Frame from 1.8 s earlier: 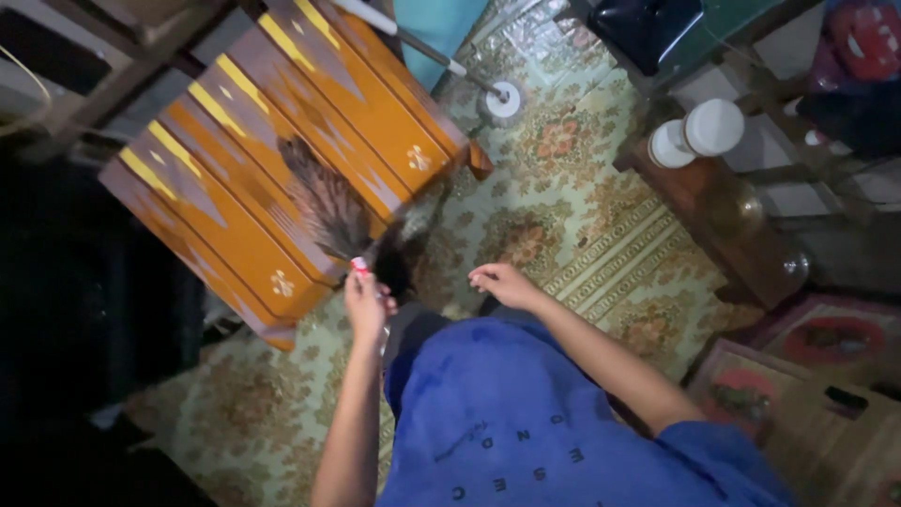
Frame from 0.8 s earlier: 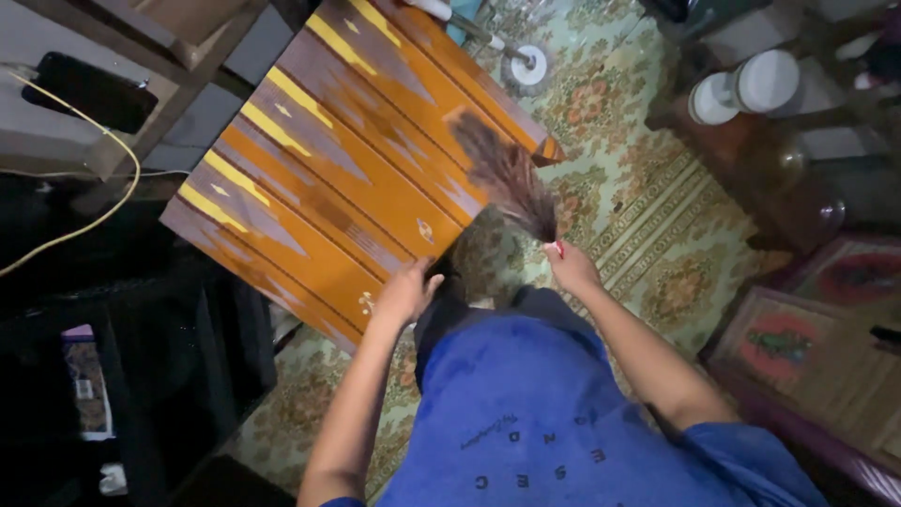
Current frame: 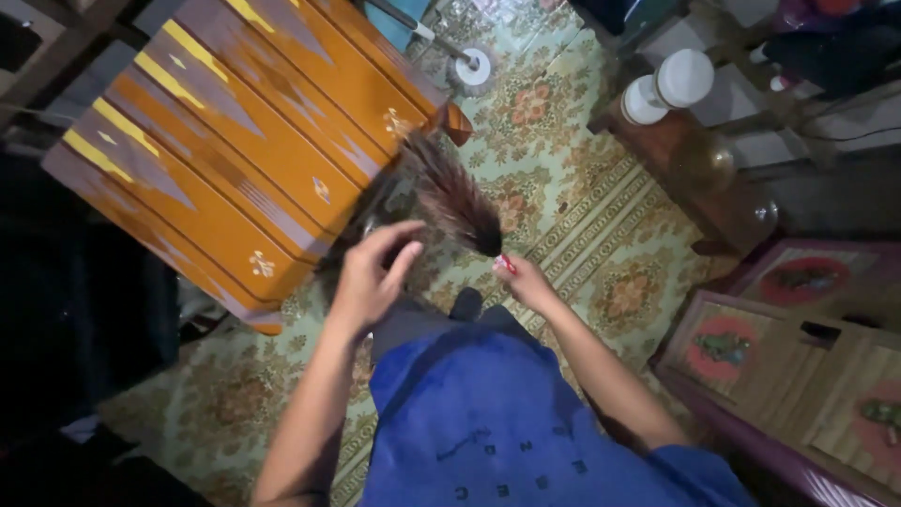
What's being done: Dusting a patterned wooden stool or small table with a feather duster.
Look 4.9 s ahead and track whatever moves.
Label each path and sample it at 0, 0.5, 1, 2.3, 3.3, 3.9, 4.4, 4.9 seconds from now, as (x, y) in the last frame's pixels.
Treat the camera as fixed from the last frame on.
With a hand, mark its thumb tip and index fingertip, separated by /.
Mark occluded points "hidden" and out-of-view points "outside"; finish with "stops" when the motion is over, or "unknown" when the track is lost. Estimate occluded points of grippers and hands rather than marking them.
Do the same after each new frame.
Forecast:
brown feather duster with red handle: (456, 201) (553, 233) (527, 231) (327, 172) (374, 143) (351, 123) (393, 193) (367, 233)
left hand: (417, 248)/(417, 225) outside outside (351, 253)/(345, 249) (336, 222)/(327, 204) (330, 207)/(315, 186) (356, 272)/(347, 246) (362, 319)/(346, 300)
right hand: (492, 264)/(501, 276) (574, 297)/(578, 309) (559, 301)/(558, 306) (477, 246)/(470, 240) (455, 208)/(453, 181) (451, 213)/(450, 193) (458, 240)/(456, 222) (479, 266)/(475, 253)

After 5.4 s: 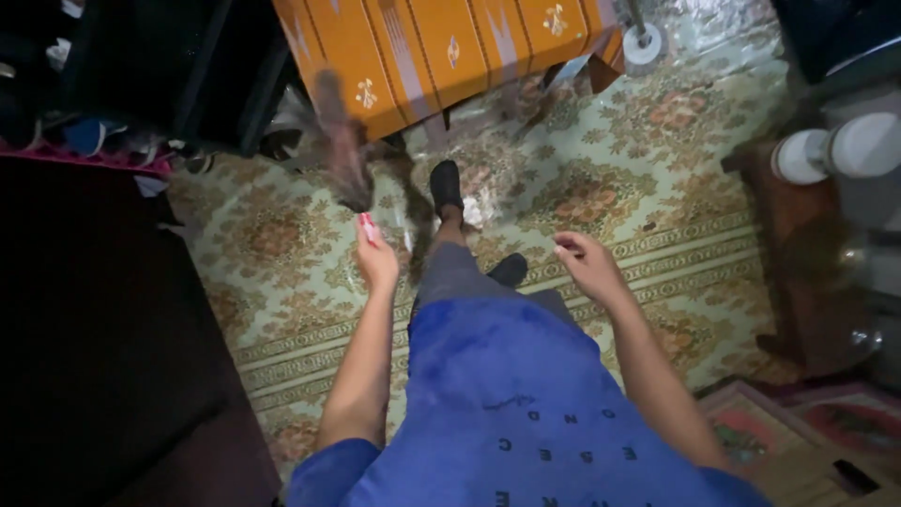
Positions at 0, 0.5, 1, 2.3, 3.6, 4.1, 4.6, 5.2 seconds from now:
brown feather duster with red handle: (346, 155) (409, 116) (384, 56) (420, 97) (575, 171) (548, 148) (520, 174) (576, 152)
left hand: (382, 229)/(364, 213) (400, 201)/(381, 179) (383, 148)/(367, 126) (393, 182)/(381, 158) (515, 291)/(520, 262) (441, 248)/(448, 221) (397, 253)/(408, 230) (423, 217)/(433, 198)
right hand: (558, 249)/(555, 237) (562, 254)/(558, 243) (552, 235)/(549, 224) (530, 229)/(532, 213) (567, 262)/(565, 263) (564, 225)/(564, 232) (534, 252)/(545, 253) (564, 232)/(568, 231)

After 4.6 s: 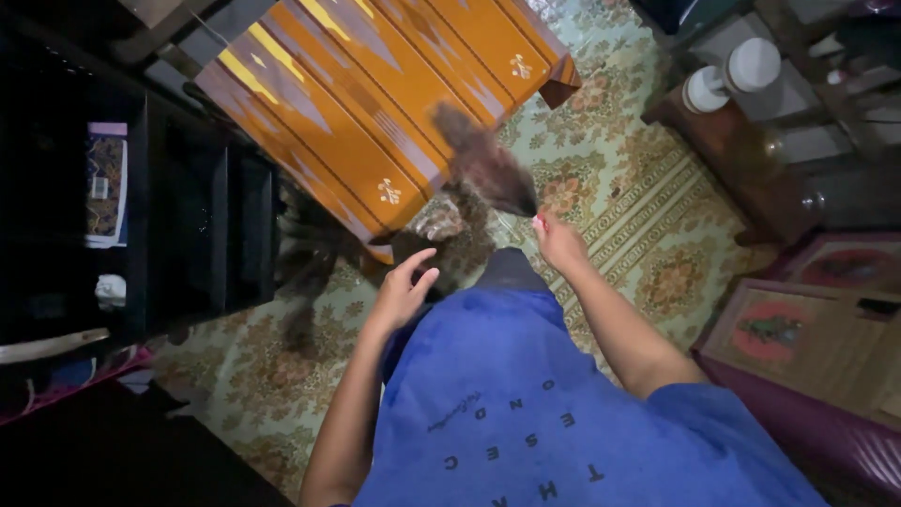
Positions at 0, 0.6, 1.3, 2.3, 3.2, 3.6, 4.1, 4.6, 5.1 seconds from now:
brown feather duster with red handle: (490, 166) (526, 125) (446, 18) (468, 109) (416, 170) (478, 125) (486, 99) (338, 34) (373, 5)
left hand: (435, 272)/(432, 250) (438, 234)/(436, 217) (420, 141)/(413, 132) (371, 219)/(365, 199) (386, 255)/(386, 232) (402, 216)/(402, 197) (425, 163)/(424, 144) (378, 126)/(376, 113) (370, 139)/(366, 123)
right hand: (537, 220)/(544, 218) (552, 190)/(552, 189) (479, 77)/(483, 89) (487, 180)/(494, 182) (467, 220)/(478, 220) (502, 185)/(504, 206) (515, 161)/(521, 178) (406, 88)/(416, 94) (410, 65)/(420, 93)

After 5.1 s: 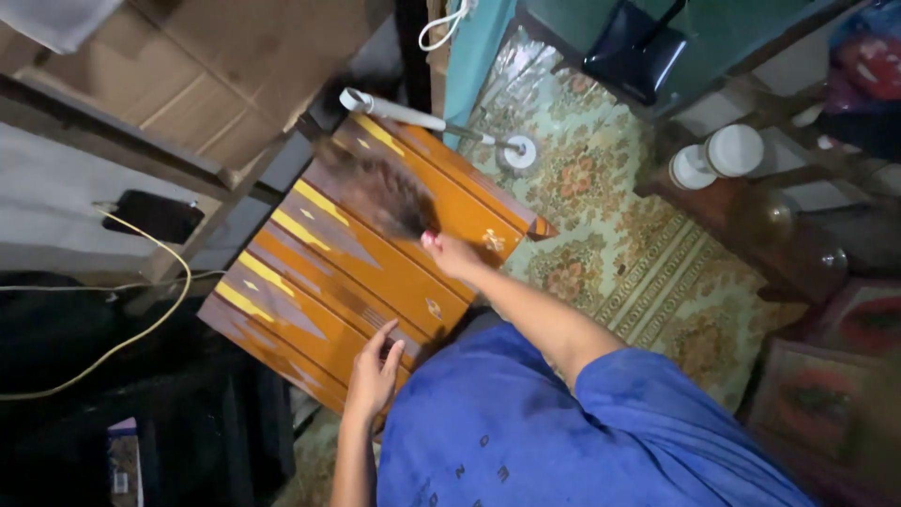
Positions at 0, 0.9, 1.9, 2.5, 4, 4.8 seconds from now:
brown feather duster with red handle: (380, 194) (467, 271) (419, 310) (376, 409) (392, 231) (355, 210)
left hand: (400, 341)/(394, 321) (470, 407)/(461, 383) (457, 389)/(447, 389) (451, 446)/(446, 445) (386, 305)/(373, 292) (378, 288)/(363, 274)
right hand: (423, 237)/(436, 251) (503, 325)/(504, 323) (501, 416)/(491, 404) (595, 336)/(589, 336) (544, 301)/(537, 295) (517, 319)/(514, 312)

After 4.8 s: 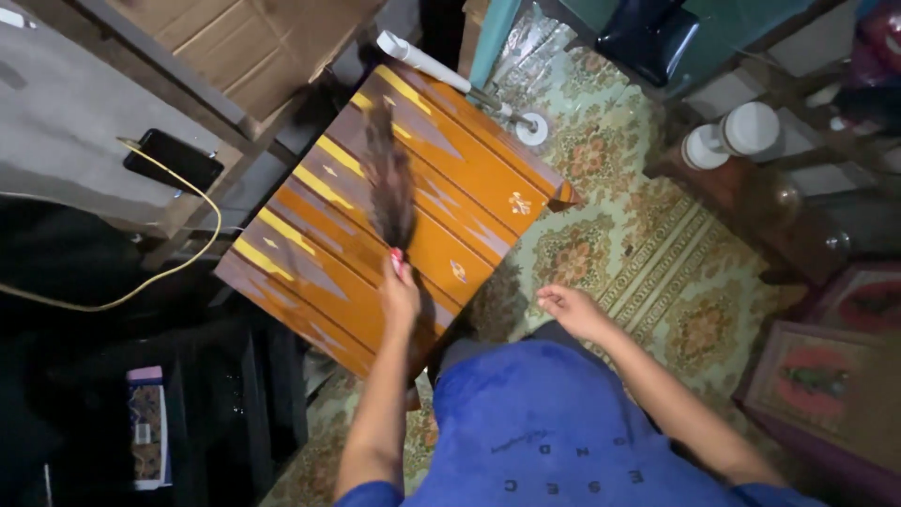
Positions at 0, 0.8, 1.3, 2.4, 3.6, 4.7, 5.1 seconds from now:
brown feather duster with red handle: (390, 186) (386, 223) (466, 235) (439, 295) (513, 216) (405, 198) (425, 205)
left hand: (407, 263)/(392, 249) (418, 282)/(403, 274) (477, 303)/(459, 294) (484, 361)/(463, 353) (480, 276)/(477, 255) (417, 270)/(397, 253) (452, 283)/(434, 265)
right hand: (540, 301)/(536, 294) (574, 295)/(567, 283) (602, 301)/(595, 290) (593, 317)/(578, 301) (558, 293)/(553, 277) (554, 287)/(548, 270) (578, 293)/(571, 277)

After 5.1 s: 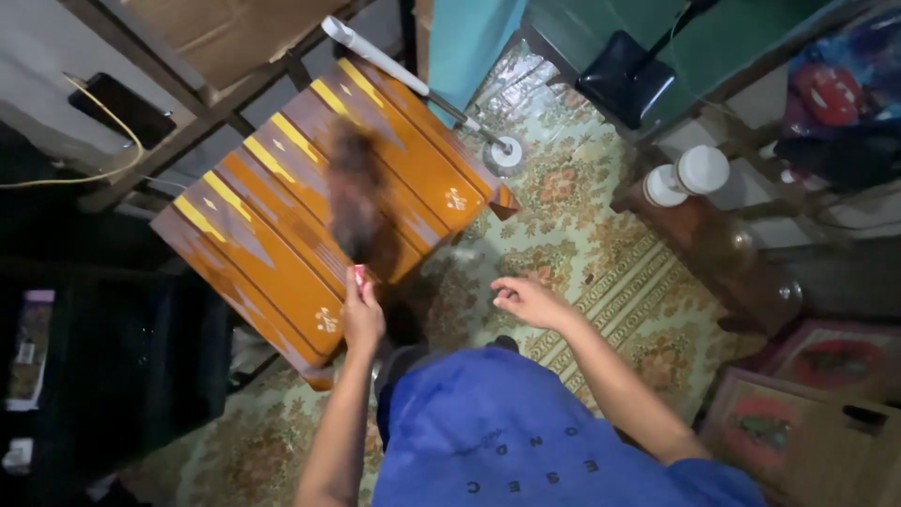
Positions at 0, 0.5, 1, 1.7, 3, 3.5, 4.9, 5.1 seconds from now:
brown feather duster with red handle: (355, 204) (382, 246) (376, 310) (347, 292) (267, 235) (342, 251) (449, 263) (444, 273)
left hand: (375, 284)/(360, 264) (405, 331)/(386, 314) (390, 387)/(369, 374) (353, 368)/(328, 355) (310, 291)/(289, 288) (406, 303)/(396, 306) (452, 431)/(441, 409) (436, 444)/(425, 422)
right hand: (495, 302)/(491, 287) (527, 329)/(520, 317) (538, 338)/(530, 327) (509, 330)/(501, 319) (480, 316)/(478, 302) (493, 326)/(491, 313) (495, 307)/(505, 302) (496, 316)/(509, 309)

